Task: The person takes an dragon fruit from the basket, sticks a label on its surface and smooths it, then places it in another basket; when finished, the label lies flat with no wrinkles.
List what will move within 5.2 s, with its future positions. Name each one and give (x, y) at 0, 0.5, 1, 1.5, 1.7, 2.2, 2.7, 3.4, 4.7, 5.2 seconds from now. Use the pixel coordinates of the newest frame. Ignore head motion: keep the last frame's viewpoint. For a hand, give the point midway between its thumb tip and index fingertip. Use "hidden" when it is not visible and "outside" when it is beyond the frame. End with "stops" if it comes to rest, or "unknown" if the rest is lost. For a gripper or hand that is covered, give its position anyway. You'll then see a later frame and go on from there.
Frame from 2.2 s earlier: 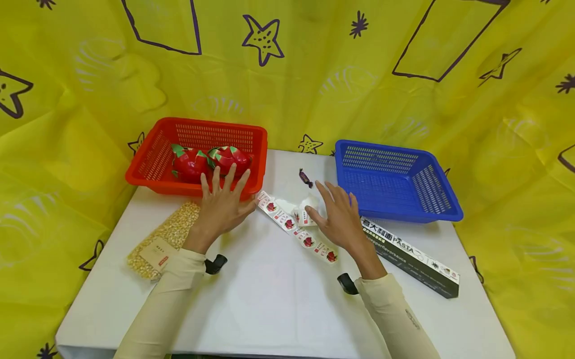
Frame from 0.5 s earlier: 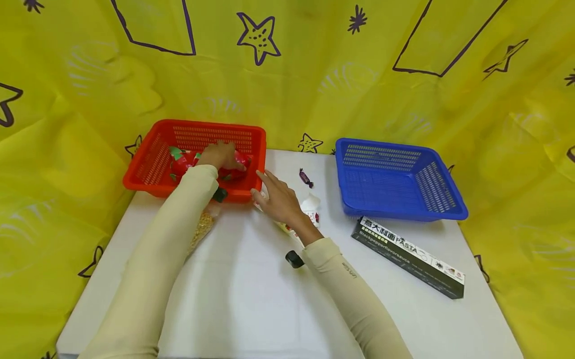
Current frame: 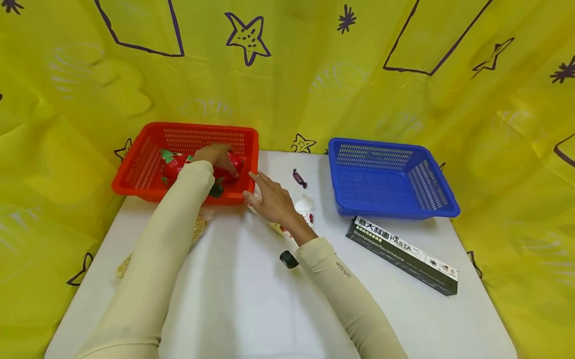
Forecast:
red dragon fruit with green tips: (228, 165) (225, 165) (229, 170) (228, 171) (226, 165) (224, 160) (236, 185) (248, 247) (254, 239) (255, 240)
white sticker label with red fruit print: (298, 241) (298, 241) (298, 241) (298, 241) (298, 241) (298, 241) (298, 241) (298, 241) (296, 238) (293, 229)
left hand: (238, 163) (238, 165) (240, 169) (241, 174) (240, 169) (237, 160) (246, 189) (258, 260) (265, 239) (265, 239)

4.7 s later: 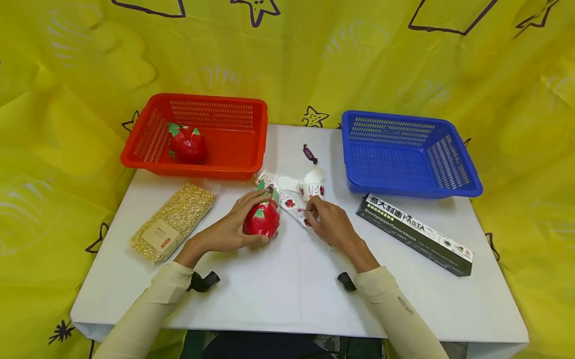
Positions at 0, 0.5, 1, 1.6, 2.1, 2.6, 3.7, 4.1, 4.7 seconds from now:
red dragon fruit with green tips: (262, 218) (263, 219) (262, 218) (265, 219) (265, 219) (266, 217) (262, 222) (262, 218) (279, 215)
white sticker label with red fruit print: (305, 218) (301, 209) (275, 222) (275, 223) (273, 219) (273, 218) (273, 216) (273, 215) (290, 211)
left hand: (274, 218) (274, 218) (274, 214) (274, 205) (278, 209) (277, 214) (260, 197) (258, 197) (273, 195)
right hand: (312, 211) (310, 206) (288, 215) (281, 207) (279, 219) (282, 221) (270, 210) (261, 208) (276, 204)

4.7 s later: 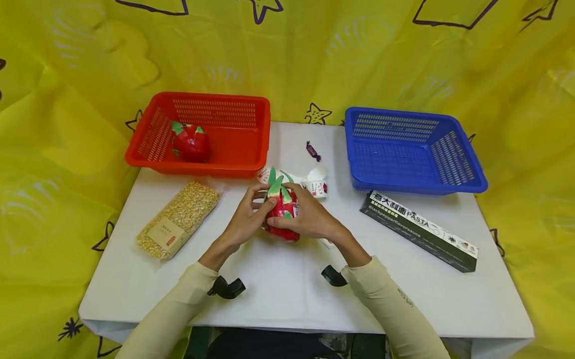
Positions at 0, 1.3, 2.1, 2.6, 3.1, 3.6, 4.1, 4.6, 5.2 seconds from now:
red dragon fruit with green tips: (283, 212) (380, 151) (380, 151) (377, 155) (374, 155) stops
white sticker label with red fruit print: (295, 208) hidden hidden hidden (377, 148) (379, 149) (381, 151) stops
left hand: (277, 193) (344, 183) (360, 183) (362, 184) (359, 183) (330, 179) (306, 176) (293, 168) (265, 155)
right hand: (280, 202) (383, 137) (374, 145) (371, 150) (372, 147) (373, 143) (357, 133) (315, 147) (274, 155)

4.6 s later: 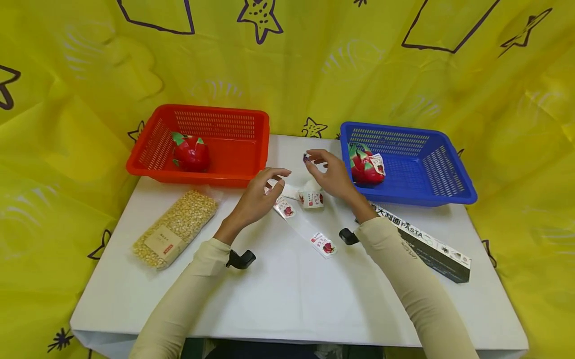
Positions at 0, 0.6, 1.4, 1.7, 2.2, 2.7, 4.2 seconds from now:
red dragon fruit with green tips: (191, 154) (191, 154) (191, 154) (191, 154) (194, 154) (194, 155) (214, 144)
left hand: (291, 178) (264, 165) (230, 141) (209, 129) (195, 133) (194, 140) (226, 132)
right hand: (312, 158) (272, 165) (260, 165) (260, 166) unknown

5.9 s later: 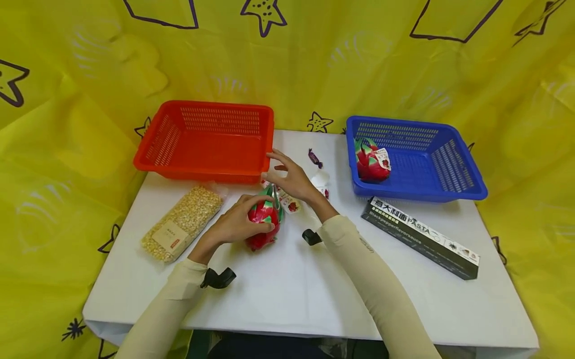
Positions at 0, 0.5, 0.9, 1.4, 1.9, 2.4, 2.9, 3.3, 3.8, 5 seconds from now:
red dragon fruit with green tips: (262, 223) (269, 217) (269, 212) stops
white sticker label with red fruit print: hidden (326, 237) (326, 237) (323, 235) (321, 235) (319, 230) (323, 229) (276, 226) (262, 223) (265, 217)
left hand: (278, 212) (281, 207) (278, 200) (274, 204) (274, 204) (273, 204) (267, 202) (263, 200) (262, 201) (268, 206)
right hand: (269, 164) (301, 201) (322, 230) (326, 232) (325, 231) (326, 234) (326, 229) (279, 222) (266, 218) (275, 208)

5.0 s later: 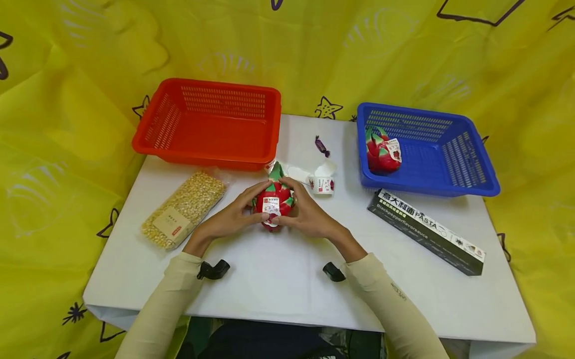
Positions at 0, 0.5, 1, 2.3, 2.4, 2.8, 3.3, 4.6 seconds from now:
red dragon fruit with green tips: (274, 203) (274, 203) (274, 204) (347, 179) (357, 175) (408, 150) (429, 151) (420, 164)
white sticker label with red fruit print: (271, 209) (271, 209) (271, 208) (352, 186) (364, 185) (418, 160) (439, 158) (430, 167)
left hand: (274, 197) (270, 195) (264, 187) (333, 172) (337, 171) (358, 178) (372, 186) (372, 192)
right hand: (281, 199) (275, 200) (274, 196) (342, 168) (353, 163) (405, 135) (425, 137) (423, 143)

